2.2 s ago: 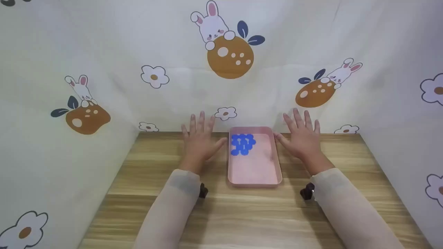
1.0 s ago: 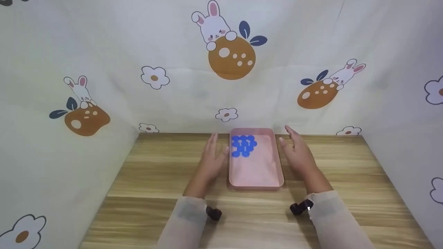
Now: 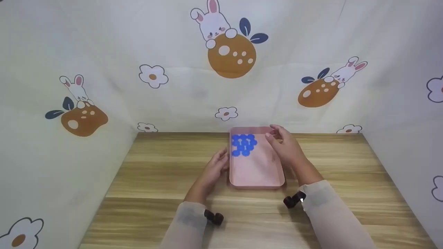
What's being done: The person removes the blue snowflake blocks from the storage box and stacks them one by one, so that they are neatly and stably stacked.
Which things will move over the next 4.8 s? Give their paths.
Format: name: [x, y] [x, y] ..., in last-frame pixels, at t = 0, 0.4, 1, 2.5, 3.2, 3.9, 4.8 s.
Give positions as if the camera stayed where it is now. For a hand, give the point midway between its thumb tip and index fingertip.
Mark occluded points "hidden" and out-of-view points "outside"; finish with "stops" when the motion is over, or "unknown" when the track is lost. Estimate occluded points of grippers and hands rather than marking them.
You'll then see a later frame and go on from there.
blue snowflake block: [254, 142] [254, 142] [254, 142] [254, 142] [253, 142] [253, 140] [251, 132]
left hand: [224, 154] [228, 160] [229, 163] stops
right hand: [265, 132] [259, 133] [256, 134] [252, 139] [251, 143] [250, 143] [251, 130]

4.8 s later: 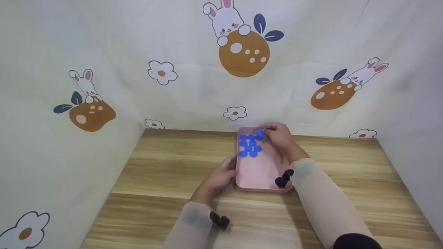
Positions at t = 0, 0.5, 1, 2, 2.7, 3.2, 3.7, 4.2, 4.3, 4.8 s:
blue snowflake block: [260, 133] [278, 130] [293, 138] [297, 151] stops
right hand: [260, 131] [278, 128] [293, 136] [299, 149] [299, 150] [300, 149] [294, 142] [280, 137] [276, 136] [261, 132]

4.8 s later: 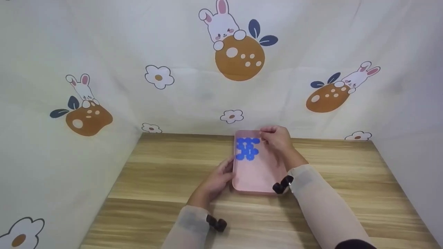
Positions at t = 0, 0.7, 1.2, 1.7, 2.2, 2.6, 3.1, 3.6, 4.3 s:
blue snowflake block: [256, 140] [256, 140] [255, 140] [256, 140] [256, 140] [257, 140] [255, 138] [256, 130] [281, 132]
right hand: [258, 135] [255, 139] [254, 141] [255, 142] [255, 143] [255, 142] [256, 137] [257, 130] [281, 132]

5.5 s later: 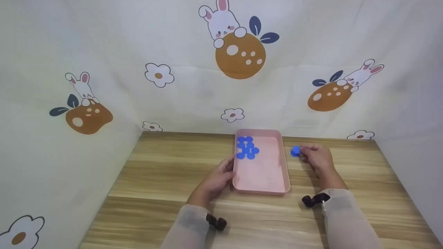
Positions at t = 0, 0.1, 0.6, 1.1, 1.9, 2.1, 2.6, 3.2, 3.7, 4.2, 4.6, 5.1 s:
right hand: [298, 149] [297, 150] [297, 152] [297, 152] [298, 148] [295, 145] [280, 138] [263, 132] [254, 136] [252, 143] [252, 150] [253, 151]

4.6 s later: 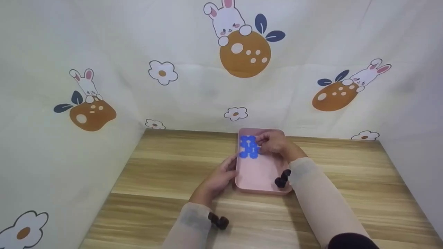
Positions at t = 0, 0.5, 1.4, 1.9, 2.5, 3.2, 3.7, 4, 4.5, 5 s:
blue snowflake block: [258, 149] [258, 149] [258, 148] [258, 147] [258, 146] [267, 137] [285, 140] [294, 143] [300, 149] [299, 152]
right hand: [255, 149] [255, 150] [255, 150] [256, 148] [254, 142] [268, 133] [286, 136] [295, 140] [301, 146] [300, 149]

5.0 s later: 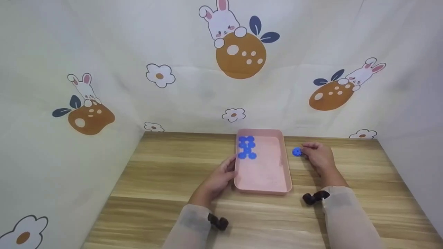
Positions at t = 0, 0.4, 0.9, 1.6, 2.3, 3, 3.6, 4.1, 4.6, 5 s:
right hand: [298, 149] [298, 149] [299, 150] [299, 150] [299, 148] [279, 138] [259, 134] [253, 139] [250, 151] [251, 157]

